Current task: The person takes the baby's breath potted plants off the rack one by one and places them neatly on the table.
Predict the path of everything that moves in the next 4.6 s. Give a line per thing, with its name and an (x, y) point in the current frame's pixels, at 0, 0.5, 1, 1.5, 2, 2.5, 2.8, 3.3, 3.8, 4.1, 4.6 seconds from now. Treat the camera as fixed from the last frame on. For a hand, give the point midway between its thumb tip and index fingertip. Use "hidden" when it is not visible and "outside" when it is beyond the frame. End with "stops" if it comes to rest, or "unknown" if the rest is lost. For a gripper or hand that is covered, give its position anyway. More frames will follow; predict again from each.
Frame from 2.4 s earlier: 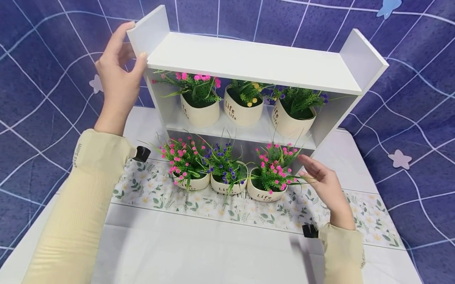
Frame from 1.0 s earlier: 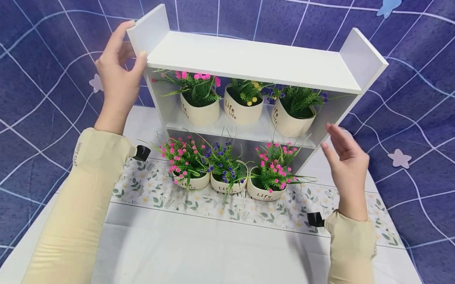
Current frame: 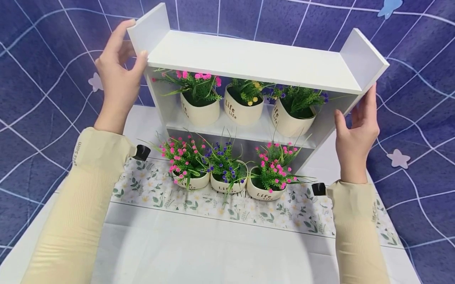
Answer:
left hand: (134, 37) (134, 37) (135, 37) (135, 53) (150, 92) (184, 111) (191, 108) (201, 111) (198, 107) stops

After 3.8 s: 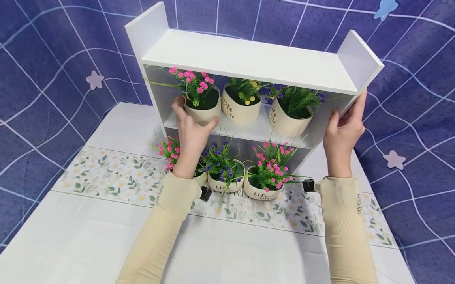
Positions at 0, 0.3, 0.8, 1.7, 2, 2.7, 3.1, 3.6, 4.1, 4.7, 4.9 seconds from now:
pink flower plant in cream pot: (200, 97) (200, 98) (200, 97) (198, 99) (196, 99) (191, 106) (190, 111) (191, 126) (202, 138) (241, 181) (246, 186)
left hand: (196, 106) (197, 107) (197, 107) (195, 109) (193, 111) (185, 121) (184, 131) (182, 144) (190, 158) (210, 207) (222, 208)

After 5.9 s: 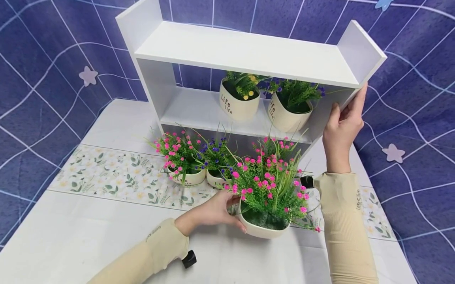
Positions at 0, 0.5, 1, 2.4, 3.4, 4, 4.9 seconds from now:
left hand: (242, 216) (244, 213) (247, 215) (244, 212) (232, 200) (222, 194) (216, 171)

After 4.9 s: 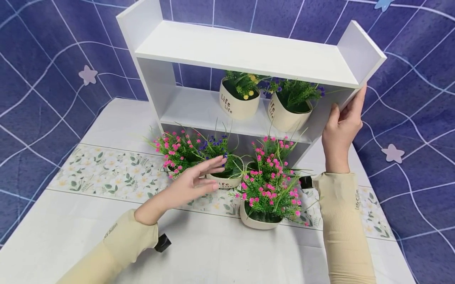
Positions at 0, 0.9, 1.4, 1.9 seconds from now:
left hand: (216, 170) (216, 109) (214, 91) (214, 82)

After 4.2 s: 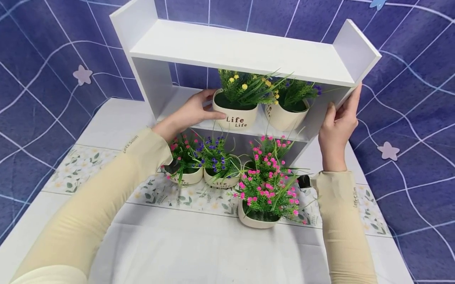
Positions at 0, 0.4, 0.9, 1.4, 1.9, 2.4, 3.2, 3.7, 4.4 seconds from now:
yellow flower plant in cream pot: (237, 102) (238, 102) (237, 102) (234, 103) (229, 104) (221, 106) (215, 115) (200, 133) (194, 183)
left hand: (217, 102) (218, 102) (218, 103) (217, 103) (212, 105) (201, 109) (191, 123) (164, 161) (176, 194)

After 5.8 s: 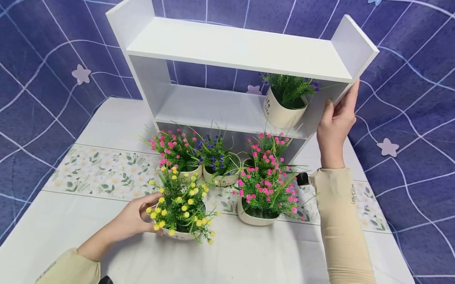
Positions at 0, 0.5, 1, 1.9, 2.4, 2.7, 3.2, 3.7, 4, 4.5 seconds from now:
yellow flower plant in cream pot: (181, 211) (197, 204) (205, 198) (216, 193) stops
left hand: (158, 209) (177, 204) (187, 200) (199, 198) (198, 196) (190, 191) (177, 189) (183, 161) (197, 144) (208, 110)

